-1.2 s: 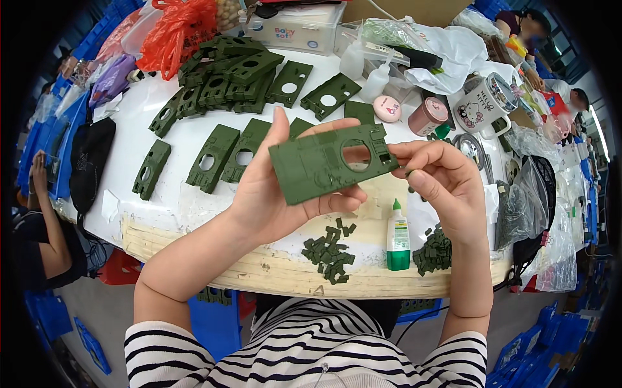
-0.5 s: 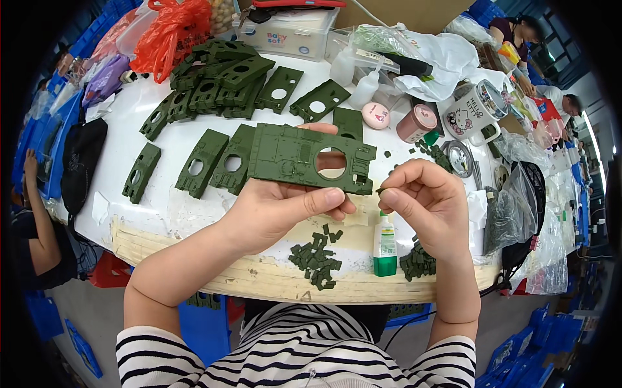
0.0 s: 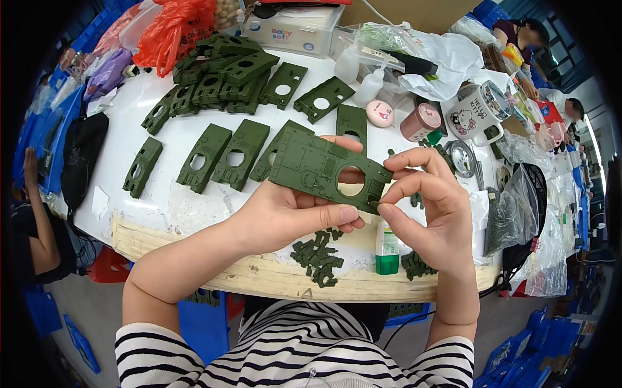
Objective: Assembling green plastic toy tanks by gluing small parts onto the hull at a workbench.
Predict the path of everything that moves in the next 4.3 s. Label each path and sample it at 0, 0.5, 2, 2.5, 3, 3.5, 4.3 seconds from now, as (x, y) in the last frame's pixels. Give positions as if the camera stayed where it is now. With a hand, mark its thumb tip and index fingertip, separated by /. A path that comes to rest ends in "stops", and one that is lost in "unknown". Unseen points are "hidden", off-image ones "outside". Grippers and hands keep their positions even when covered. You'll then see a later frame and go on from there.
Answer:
right hand: (385, 212)/(389, 202) (385, 214)/(389, 206) (383, 210)/(389, 202) (384, 216)/(386, 196) (380, 232)/(393, 184) (363, 227)/(372, 213) (363, 220)/(389, 169)

